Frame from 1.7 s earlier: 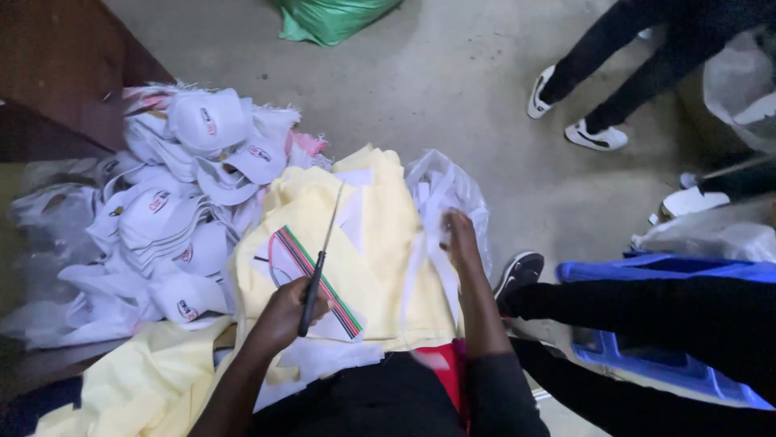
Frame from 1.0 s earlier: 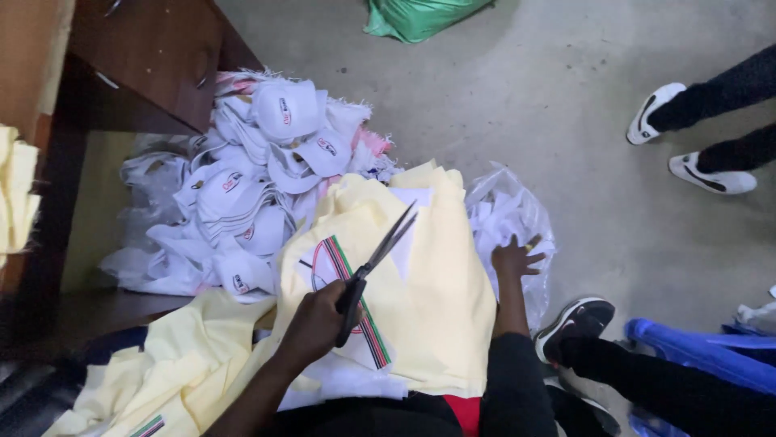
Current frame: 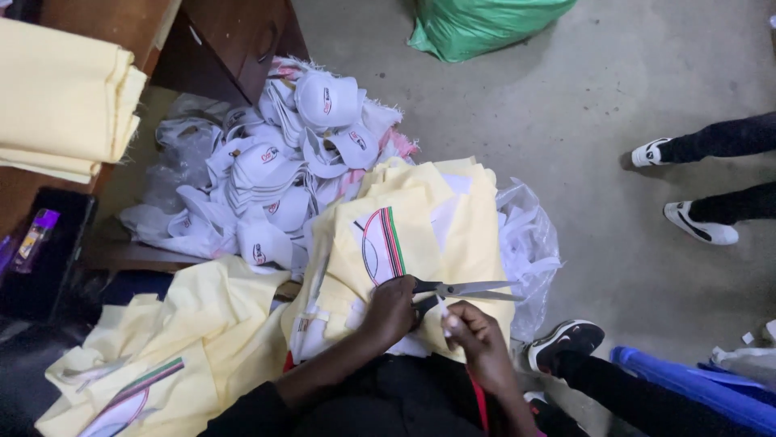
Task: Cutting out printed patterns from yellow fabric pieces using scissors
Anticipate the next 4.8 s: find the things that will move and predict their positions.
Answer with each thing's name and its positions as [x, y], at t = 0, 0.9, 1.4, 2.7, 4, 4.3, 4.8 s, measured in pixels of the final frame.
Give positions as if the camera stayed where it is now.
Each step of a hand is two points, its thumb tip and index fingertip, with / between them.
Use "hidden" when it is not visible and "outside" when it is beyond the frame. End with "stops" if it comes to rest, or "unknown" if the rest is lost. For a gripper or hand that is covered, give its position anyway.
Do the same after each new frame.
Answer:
black-handled scissors: [445, 290] [323, 211] [218, 290] [389, 207] hidden [438, 234] [370, 267]
yellow fabric piece with striped emblem: [380, 252] [406, 251] [266, 298] [175, 370] stops
yellow fabric piece with striped emblem: hidden [460, 214] [460, 214] [409, 246] [412, 247] [410, 238] [410, 238]
bunch of white backing scraps: hidden hidden hidden hidden [256, 226] [471, 252] [414, 298]
left hand: [406, 310]/[411, 297] [348, 235]/[326, 227] [196, 315]/[199, 305] [388, 239]/[379, 233] [255, 202]/[244, 198] [427, 271]/[423, 246] [366, 295]/[360, 277]
right hand: [447, 317]/[444, 326] [424, 242]/[440, 241] [420, 249]/[443, 255] [533, 258]/[532, 260] [424, 247]/[424, 229] [445, 252]/[420, 248] [428, 319]/[422, 273]

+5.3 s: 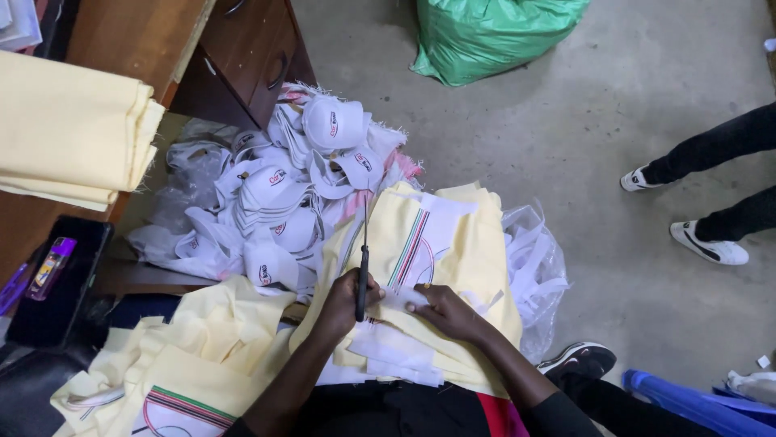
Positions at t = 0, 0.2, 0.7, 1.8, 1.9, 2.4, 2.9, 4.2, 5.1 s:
black-handled scissors: [365, 252] [364, 257] [385, 319] [373, 339] [367, 343] [361, 313] [356, 299] [404, 189] [271, 237]
yellow fabric piece with striped emblem: [415, 257] [415, 246] [407, 242] [412, 234] [413, 235] [399, 244] [384, 244] [369, 249] [372, 276]
bunch of white backing scraps: [410, 295] [421, 264] [419, 247] [408, 234] [410, 233] [398, 256] [386, 293] [376, 327] [443, 252]
left hand: [385, 291]/[375, 283] [379, 296]/[368, 290] [385, 369]/[382, 377] [360, 400]/[362, 409] [357, 401]/[355, 416] [358, 363]/[359, 359] [353, 342]/[348, 341] [389, 211]/[390, 205] [328, 249]/[323, 242]
right hand: [411, 309]/[410, 305] [430, 270]/[431, 288] [403, 256]/[398, 261] [417, 235]/[407, 231] [418, 234]/[408, 231] [391, 259]/[381, 263] [378, 280]/[367, 285] [376, 339]/[383, 311] [483, 264]/[474, 249]

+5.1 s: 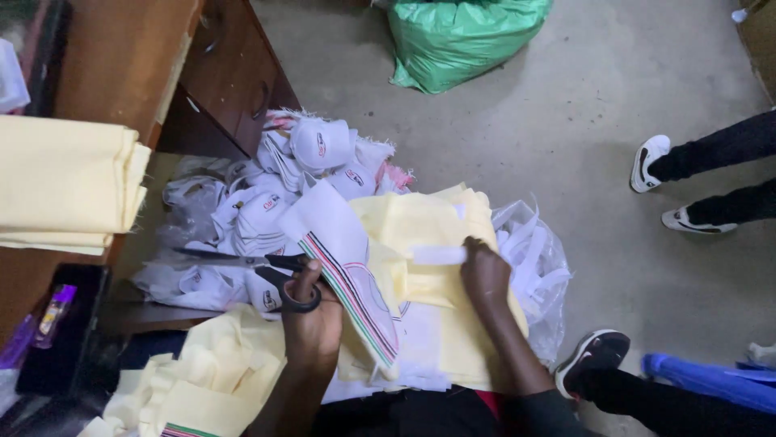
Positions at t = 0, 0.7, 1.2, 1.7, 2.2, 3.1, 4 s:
black-handled scissors: [261, 260] [266, 247] [385, 258] [394, 260] [418, 306] [351, 266] [393, 263]
yellow fabric piece with striped emblem: [358, 285] [397, 313] [400, 320] [402, 326] [409, 318] [423, 294] [428, 261]
bunch of white backing scraps: [436, 255] [404, 299] [389, 289] [403, 291] [405, 315] [432, 325] [425, 289]
left hand: [317, 264]/[312, 258] [334, 274]/[311, 257] [375, 273]/[381, 256] [379, 304]/[378, 286] [383, 310]/[389, 292] [391, 310]/[377, 303] [400, 300]/[390, 297]
right hand: [477, 262]/[466, 248] [393, 318]/[383, 292] [390, 295]/[381, 285] [398, 299]/[388, 292] [392, 290]/[388, 285] [416, 338]/[417, 337] [395, 283]/[404, 295]

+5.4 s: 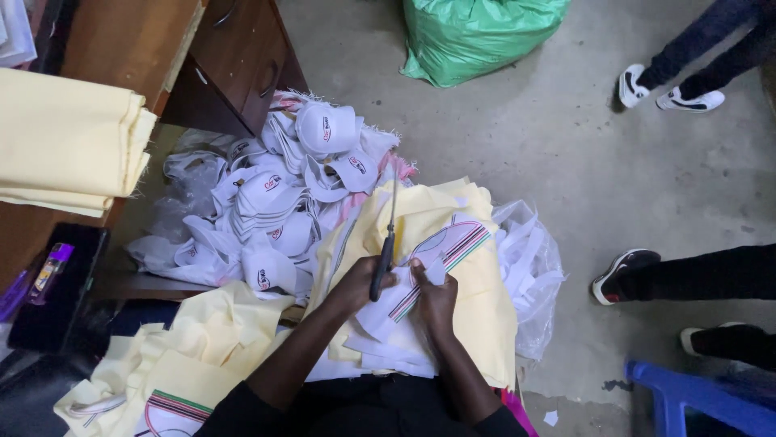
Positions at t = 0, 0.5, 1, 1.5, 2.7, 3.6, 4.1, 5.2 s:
black-handled scissors: [390, 233] [434, 267] [426, 261] [428, 284] [380, 243] [306, 270] [360, 340] [349, 333]
yellow fabric piece with striped emblem: [443, 252] [439, 242] [437, 241] [432, 244] [424, 260] [420, 259] [413, 243] [415, 236]
bunch of white backing scraps: [434, 272] [442, 276] [436, 269] [438, 263] [462, 298] [423, 320] [437, 274] [404, 251]
left hand: [398, 279]/[393, 276] [399, 291]/[400, 280] [396, 286]/[402, 279] [412, 297]/[404, 291] [399, 273]/[385, 267] [323, 313]/[314, 321] [327, 404]/[311, 396] [333, 399]/[313, 386]
right hand: [405, 259]/[411, 269] [416, 275]/[417, 270] [412, 277]/[412, 270] [417, 261]/[418, 262] [457, 294]/[455, 305] [371, 327]/[370, 311] [418, 270]/[417, 274] [393, 250]/[389, 258]

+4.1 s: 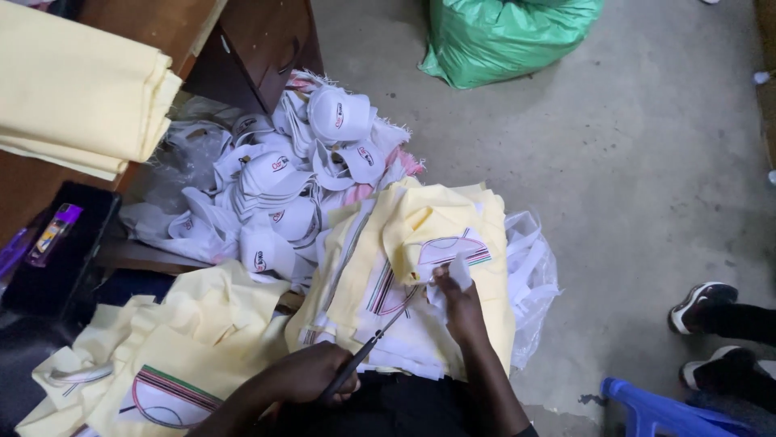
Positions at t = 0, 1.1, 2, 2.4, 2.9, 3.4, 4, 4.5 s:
black-handled scissors: [377, 336] [361, 328] [358, 241] [390, 232] hidden hidden [79, 119] [44, 120]
yellow fabric piece with striped emblem: [443, 245] [449, 238] [426, 244] [445, 241] hidden hidden [204, 327] [204, 327]
bunch of white backing scraps: [453, 277] [425, 251] [426, 276] [578, 338] [498, 261] [506, 279] hidden hidden
left hand: [338, 397]/[325, 388] [343, 393]/[326, 378] [369, 275]/[354, 270] [386, 264]/[383, 244] unknown
right hand: [438, 271]/[436, 275] [417, 249]/[411, 256] [418, 273]/[415, 281] [589, 334]/[586, 337] [487, 277]/[495, 265] [488, 291]/[517, 307] [511, 291]/[509, 277] [417, 311]/[425, 289]

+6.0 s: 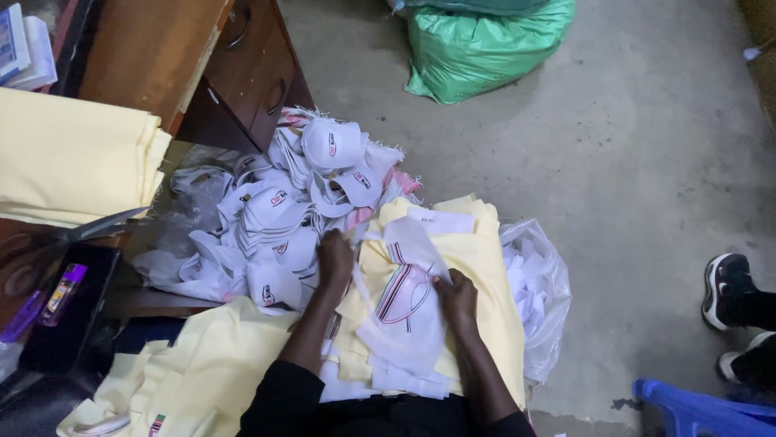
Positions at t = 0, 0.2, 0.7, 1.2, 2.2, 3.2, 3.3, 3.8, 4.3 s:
yellow fabric piece with striped emblem: [410, 291] [416, 291] [413, 296] [409, 305] [445, 265] [423, 280] [422, 286] [430, 322] [438, 328]
long white backing strip: [361, 261] [283, 275] [420, 265] [533, 275] [560, 265] [552, 260] hidden hidden hidden
left hand: [344, 244]/[340, 242] [260, 240]/[254, 241] [415, 296]/[400, 275] [413, 295]/[405, 281] [490, 275]/[495, 267] [421, 215]/[419, 217] [401, 218]/[400, 219] [410, 281]/[419, 277] [415, 293]/[416, 291]
right hand: [432, 278]/[439, 278] [428, 278]/[440, 277] [425, 299]/[428, 297] [570, 284]/[569, 285] [538, 278]/[539, 276] [434, 274]/[446, 241] [433, 273]/[431, 275] [426, 288]/[423, 293] [427, 279]/[425, 290]

